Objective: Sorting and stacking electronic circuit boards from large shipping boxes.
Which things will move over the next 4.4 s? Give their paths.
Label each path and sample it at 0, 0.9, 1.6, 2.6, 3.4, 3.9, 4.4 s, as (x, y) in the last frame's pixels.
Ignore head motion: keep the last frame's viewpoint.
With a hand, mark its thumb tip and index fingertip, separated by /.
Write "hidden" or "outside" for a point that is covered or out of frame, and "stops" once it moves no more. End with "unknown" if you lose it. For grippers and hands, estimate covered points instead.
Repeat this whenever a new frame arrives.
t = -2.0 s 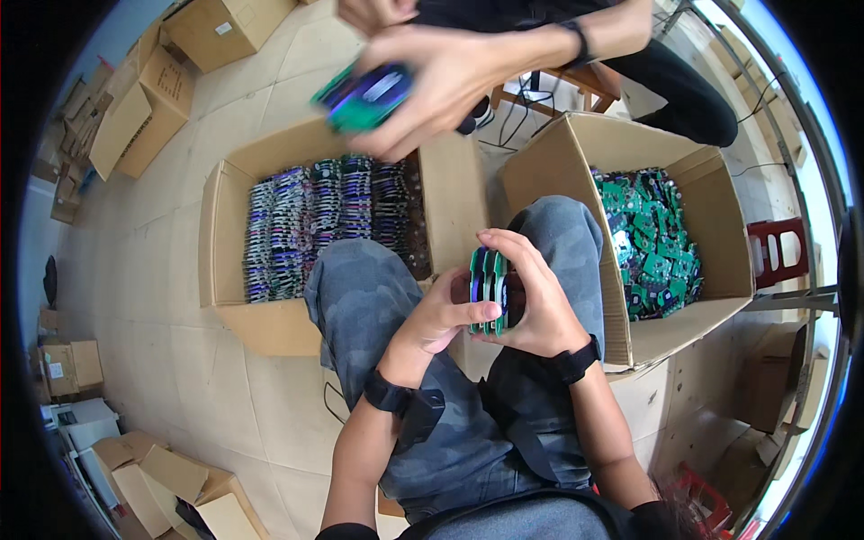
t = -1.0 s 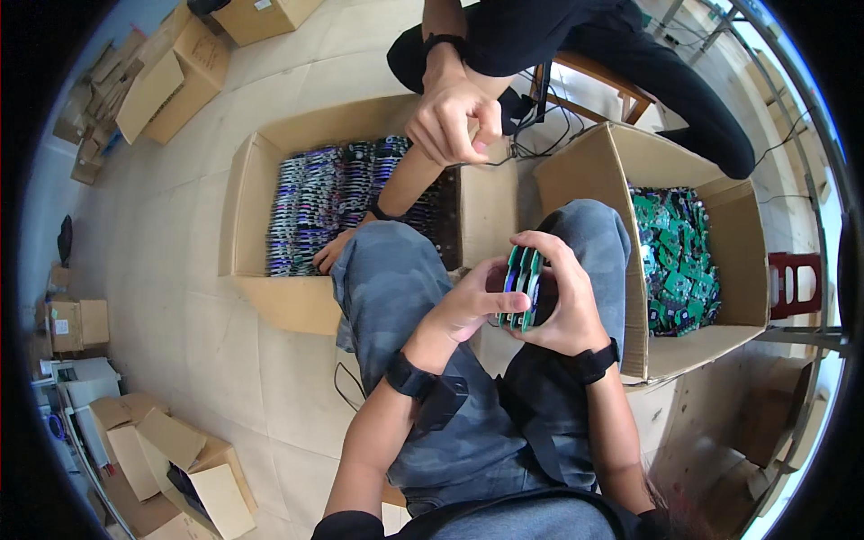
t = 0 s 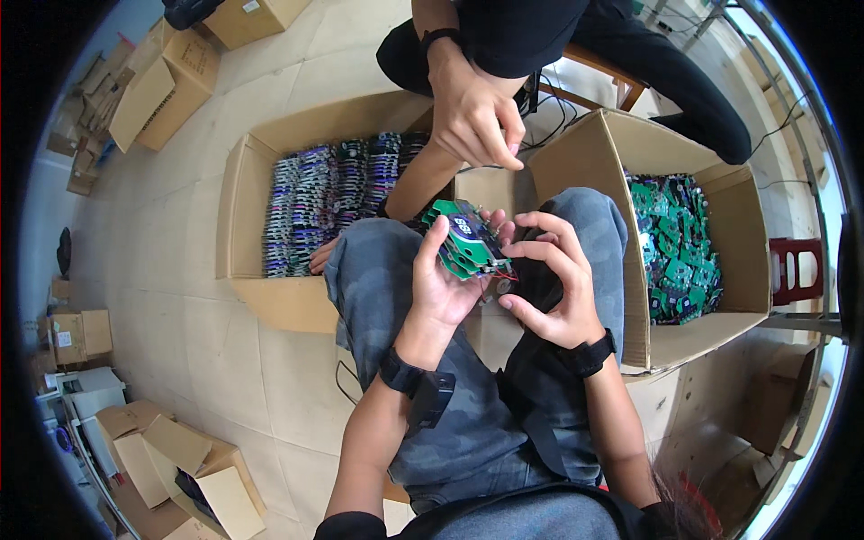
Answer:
stack of green circuit boards: (466, 240) (452, 234) (446, 235) (457, 244) (488, 232) (454, 232) (449, 230)
left hand: (441, 216)/(486, 211) (453, 236)/(455, 196) (464, 232)/(448, 204) (454, 226)/(464, 223) (490, 211)/(495, 219) (455, 216)/(462, 212) (450, 216)/(454, 207)
right hand: (506, 300)/(515, 254) (509, 290)/(490, 266) (495, 269)/(494, 264) (500, 310)/(523, 241) outside (471, 260)/(480, 192) (457, 242)/(462, 212)

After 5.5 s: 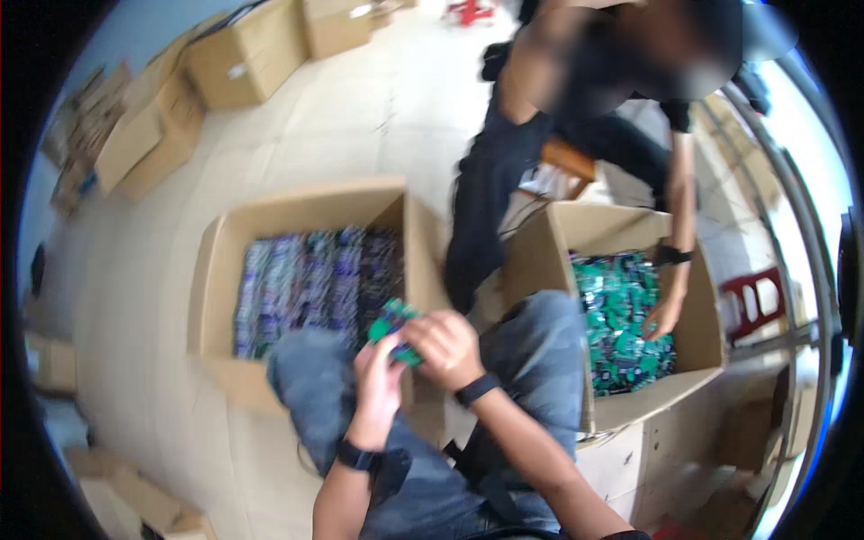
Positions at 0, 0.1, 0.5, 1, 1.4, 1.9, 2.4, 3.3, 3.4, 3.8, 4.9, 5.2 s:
stack of green circuit boards: (397, 332) (377, 338) (404, 324) (417, 341) (423, 342) (426, 344) (424, 346) (283, 264) (282, 259) (304, 302) (303, 321) (315, 327)
left hand: (390, 337)/(392, 325) (368, 340)/(371, 331) (375, 322)/(385, 322) (422, 358)/(414, 321) (432, 364)/(419, 336) (433, 355)/(428, 336) (430, 348)/(424, 337) (284, 262)/(278, 258) (282, 261)/(276, 254) (300, 307)/(299, 291) (299, 332)/(298, 318) (311, 339)/(310, 325)
right hand: (417, 347)/(409, 332) (401, 356)/(387, 333) (417, 340)/(418, 315) (433, 357)/(424, 331) (433, 358)/(432, 332) (434, 359)/(439, 326) (432, 350)/(441, 318) (401, 492)/(390, 485) (367, 476)/(356, 470) (325, 414)/(321, 408) (333, 384)/(335, 386) (342, 375)/(348, 379)

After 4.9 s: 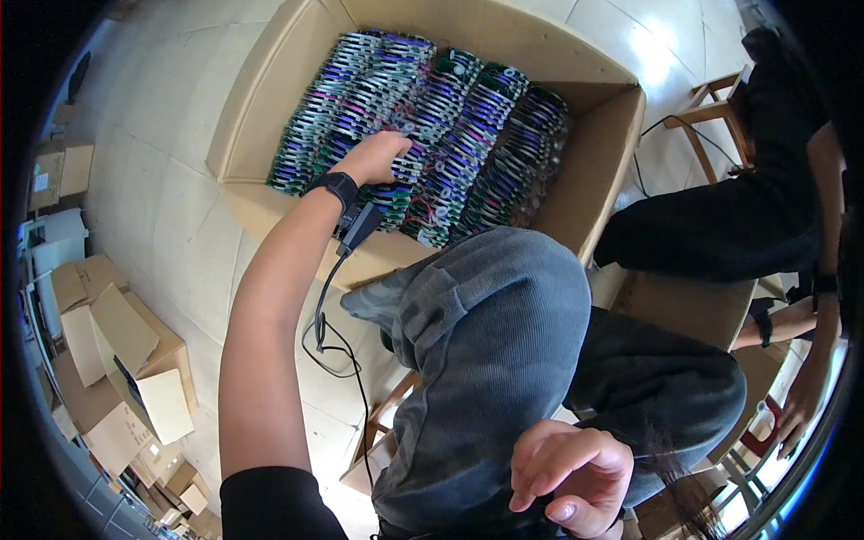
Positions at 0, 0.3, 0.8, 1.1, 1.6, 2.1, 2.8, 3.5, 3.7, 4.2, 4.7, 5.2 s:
stack of green circuit boards: (402, 162) (416, 178) (396, 170) (403, 178) (388, 169) (399, 176) (404, 173) (375, 171) (377, 166) hidden hidden hidden
left hand: (390, 175)/(397, 157) (402, 191)/(410, 172) (372, 188)/(406, 157) (396, 189)/(397, 168) (391, 180)/(385, 168) (401, 184)/(392, 168) (410, 187)/(399, 172) (383, 180)/(389, 159) (386, 174)/(393, 154) (514, 306)/(523, 261) outside/(671, 511) outside
right hand: (561, 518)/(544, 491) (579, 499)/(562, 471) outside unknown

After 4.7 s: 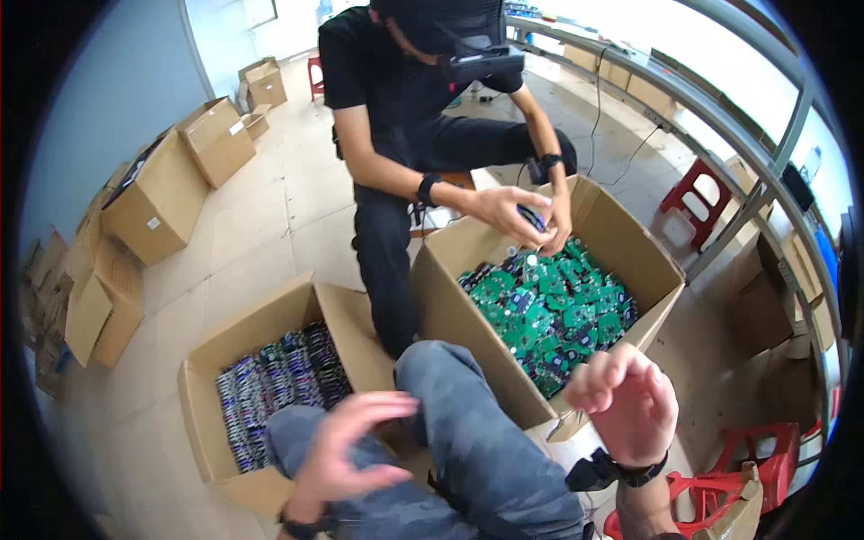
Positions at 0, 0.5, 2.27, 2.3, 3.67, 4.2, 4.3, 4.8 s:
left hand: (414, 474)/(409, 413) (544, 475)/(527, 443) (375, 429)/(385, 426) (360, 421)/(365, 420) (488, 429)/(485, 428) (504, 456)/(493, 442) (507, 465)/(494, 436) (492, 454)/(468, 453)
right hand: (663, 370)/(612, 385) (446, 367)/(450, 343) (334, 501)/(341, 490) (344, 491)/(352, 482) (340, 426)/(346, 420) (344, 444)/(350, 438) (348, 452)/(353, 446) (341, 461)/(350, 456)

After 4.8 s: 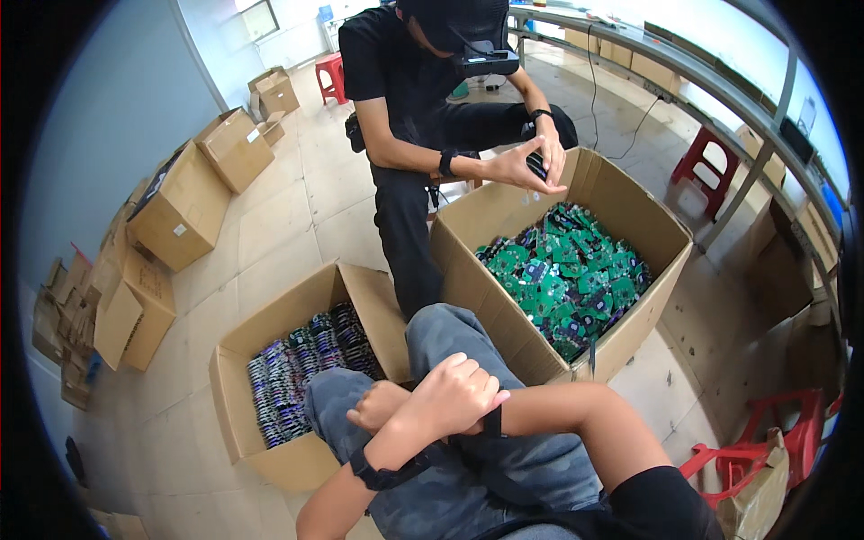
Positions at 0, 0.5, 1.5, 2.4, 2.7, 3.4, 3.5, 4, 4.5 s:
left hand: (502, 394)/(479, 394) (500, 402)/(479, 402) (516, 427)/(503, 404) (396, 394)/(399, 385) (398, 390)/(401, 376) (401, 444)/(413, 414) (385, 411)/(383, 397) (381, 400)/(376, 396) (377, 394)/(376, 390)
right hand: (365, 419)/(373, 414) (361, 412)/(367, 409) (416, 290)/(433, 278) (613, 279)/(615, 285) (598, 293)/(604, 297) (587, 376)/(579, 367) (599, 345)/(591, 331) (551, 303)/(519, 309) (430, 403)/(423, 390)

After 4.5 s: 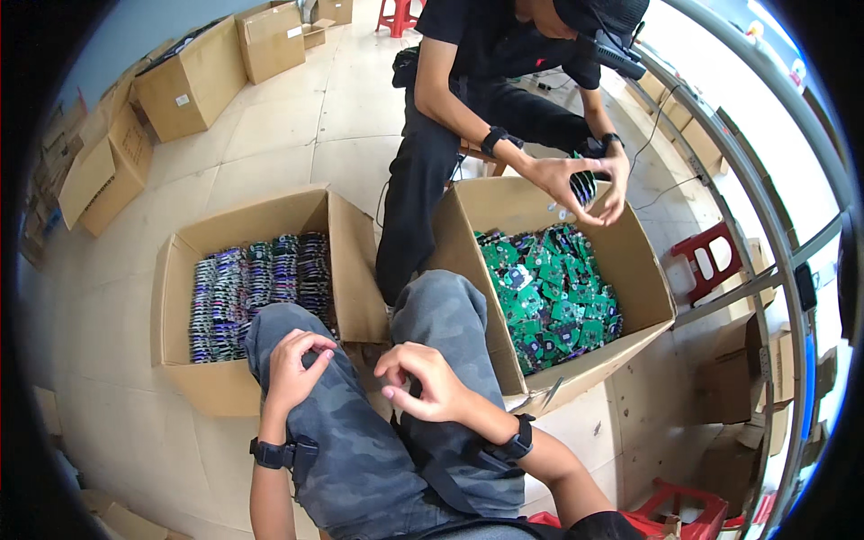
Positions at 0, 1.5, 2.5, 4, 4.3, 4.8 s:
single green circuit board: hidden hidden hidden (419, 326) (405, 316) (291, 290)
left hand: (329, 353)/(329, 348) (380, 318)/(381, 316) (361, 311)/(363, 307) (419, 346)/(456, 296) (409, 311)/(434, 285) (291, 277)/(290, 261)
right hand: (387, 389)/(385, 373) (618, 334)/(622, 335) (561, 338)/(567, 327) (443, 336)/(447, 316) (484, 312)/(500, 289) (584, 346)/(591, 336)

